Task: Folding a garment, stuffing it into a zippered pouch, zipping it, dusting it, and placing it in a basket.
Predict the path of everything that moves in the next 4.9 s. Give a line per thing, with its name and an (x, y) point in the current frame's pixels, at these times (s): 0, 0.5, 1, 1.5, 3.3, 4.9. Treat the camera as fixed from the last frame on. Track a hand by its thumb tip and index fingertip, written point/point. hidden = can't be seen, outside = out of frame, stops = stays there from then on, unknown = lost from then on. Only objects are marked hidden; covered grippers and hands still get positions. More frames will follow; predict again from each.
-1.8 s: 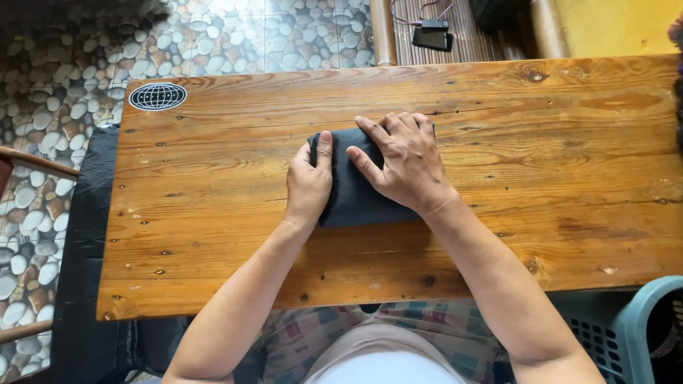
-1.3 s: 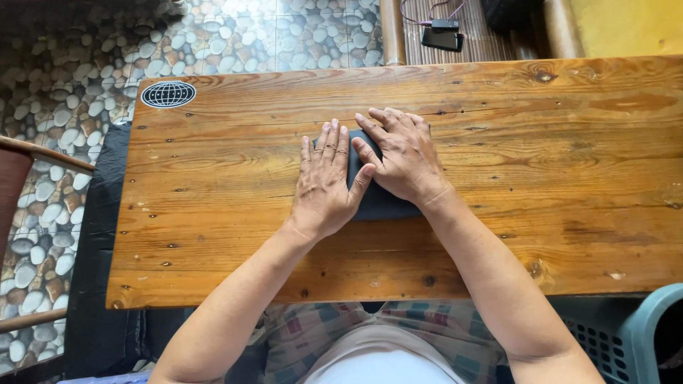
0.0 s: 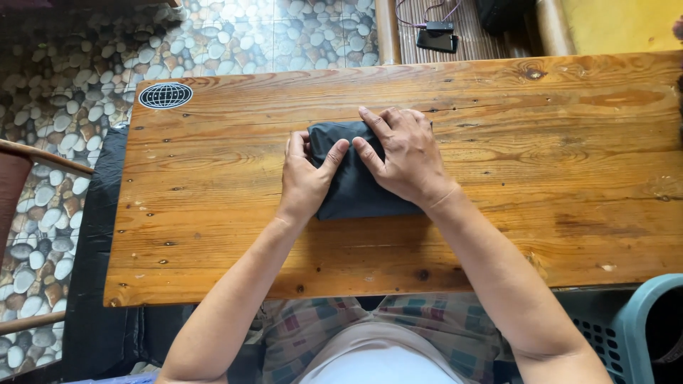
folded black garment: (366, 171) (377, 180) (389, 187) (376, 188) hidden hidden
left hand: (345, 143)/(320, 143) (349, 167)/(319, 136) (362, 161)/(347, 154) (339, 146)/(336, 159) (228, 275)/(206, 235) outside
right hand: (355, 144)/(359, 111) (371, 177)/(394, 152) (375, 187)/(384, 143) (361, 175)/(362, 131) unknown

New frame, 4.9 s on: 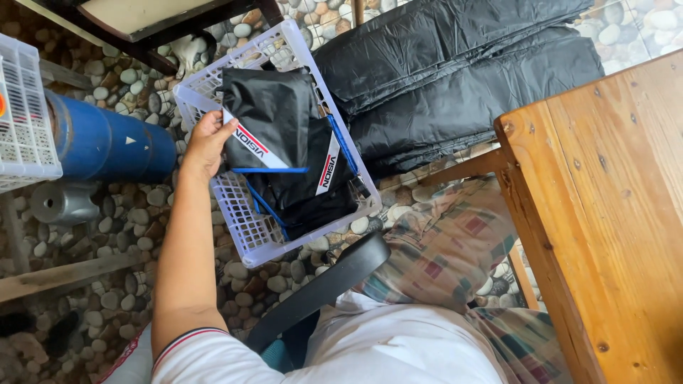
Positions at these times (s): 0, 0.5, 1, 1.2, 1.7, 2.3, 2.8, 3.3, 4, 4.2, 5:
black VISION pouch with blue zipper: (267, 123) (279, 136) (298, 145) (337, 148) outside outside outside outside outside outside outside
left hand: (239, 122)/(233, 115) (284, 159)/(268, 143) (302, 141)/(306, 126) (338, 102)/(345, 77) outside outside outside outside outside outside outside

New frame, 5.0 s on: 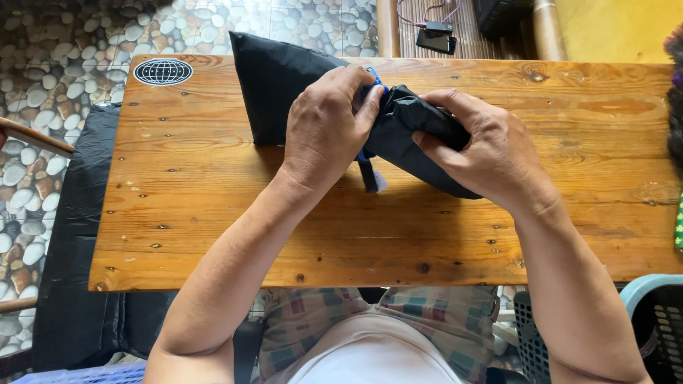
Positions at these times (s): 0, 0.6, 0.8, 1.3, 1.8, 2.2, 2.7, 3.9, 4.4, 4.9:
folded black garment: (414, 141) (411, 148) (405, 154) (396, 141) (424, 162) (423, 152) (412, 150) (409, 162) (410, 165) (450, 159)
black VISION pouch with blue zipper: (293, 94) (288, 83) (288, 89) (296, 85) (311, 61) (379, 50) (438, 52) (446, 61) (377, 54) (356, 79)
left hand: (381, 88)/(372, 89) (377, 93)/(375, 97) (371, 97)/(373, 102) (378, 96)/(372, 105) (418, 113)/(424, 87) (374, 124)/(335, 91) (409, 135)/(384, 88) (404, 147)/(394, 97) (369, 130)/(364, 95) (377, 164)/(359, 140)
right hand: (421, 139)/(415, 109) (400, 141)/(392, 108) (394, 144)/(392, 113) (386, 145)/(391, 114) (407, 131)/(407, 81) (434, 120)/(453, 84) (448, 121)/(474, 75) (423, 167)/(433, 123) (416, 146)/(422, 134) (438, 155)/(451, 130)

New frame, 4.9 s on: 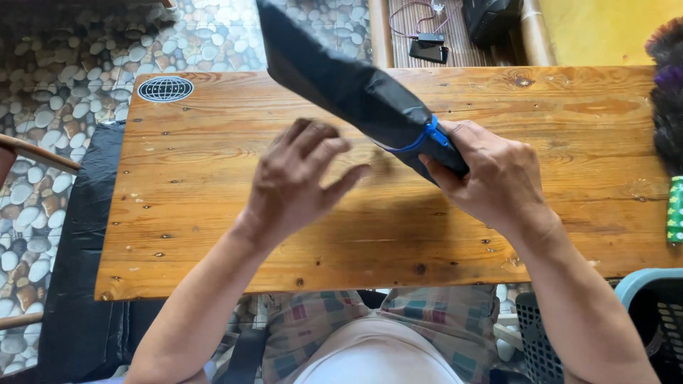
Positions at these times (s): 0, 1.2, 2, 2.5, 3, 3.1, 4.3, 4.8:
folded black garment: (440, 160) (435, 177) (407, 192) (401, 184) (401, 190) (401, 182) (445, 173) (492, 175)
black VISION pouch with blue zipper: (347, 87) (330, 131) (383, 79) (364, 77) (389, 89) (378, 82) (383, 114) (401, 148)
left hand: (369, 167)/(350, 144) (410, 180)/(401, 153) (388, 148)/(360, 114) (377, 132)/(353, 117) (388, 161)/(370, 130) (379, 153)/(362, 126) (387, 164)/(370, 127) (367, 168)/(364, 87)
right hand: (427, 157)/(439, 133) (427, 188)/(426, 144) (408, 175)/(419, 165) (409, 189)/(416, 156) (416, 166)/(426, 157) (415, 180)/(423, 171) (418, 173)/(434, 164) (460, 192)/(462, 161)

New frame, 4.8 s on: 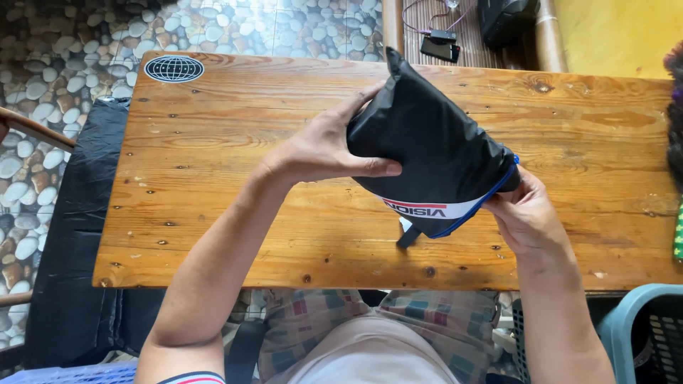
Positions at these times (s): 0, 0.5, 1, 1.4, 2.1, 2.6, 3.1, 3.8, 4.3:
folded black garment: (510, 181) (509, 176) (497, 179) (485, 177) (442, 154) (424, 157) (416, 163) (433, 174) hidden
black VISION pouch with blue zipper: (427, 149) (419, 174) (428, 179) (426, 179) (426, 177) (416, 182) (410, 184) (414, 190) (417, 195)
left hand: (393, 168)/(390, 82) (384, 170)/(363, 72) (441, 195)/(440, 140) (447, 196)/(448, 140) (418, 172)/(417, 156) (402, 177)/(405, 144) (396, 181)/(392, 133) (402, 189)/(398, 174) (398, 200)/(395, 183)
right hand: (477, 197)/(479, 165) (480, 197)/(472, 170) (488, 186)/(476, 153) (473, 182)/(461, 160) (462, 213)/(459, 162) (438, 194)/(435, 161) (437, 196)/(439, 169) (440, 206)/(448, 182) (440, 220)/(444, 194)

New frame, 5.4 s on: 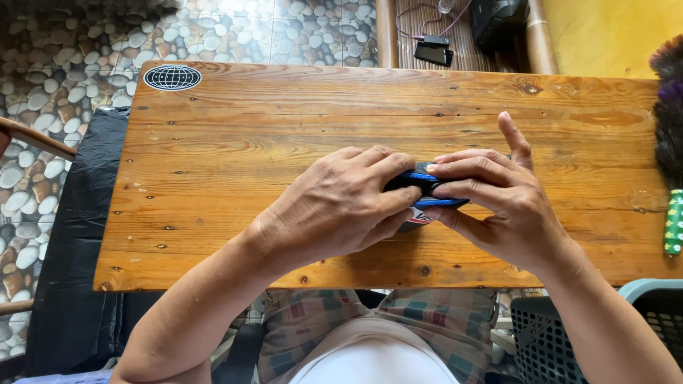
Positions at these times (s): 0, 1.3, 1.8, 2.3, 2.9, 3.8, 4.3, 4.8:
black VISION pouch with blue zipper: (416, 197) (419, 198) (419, 200) (417, 200) (417, 200) (404, 202) (402, 201) (398, 204)
left hand: (420, 208)/(408, 193) (412, 208)/(404, 201) (418, 201)/(405, 198) (412, 205)/(401, 199) (418, 196)/(392, 202) (408, 206)/(397, 174) (393, 206)/(382, 182) (391, 195)/(377, 192)
right hand: (426, 209)/(431, 196) (432, 210)/(448, 195) (433, 197)/(450, 198) (434, 200)/(448, 199) (428, 209)/(445, 153) (417, 190)/(416, 184) (417, 189)/(416, 182) (400, 202)/(406, 178)

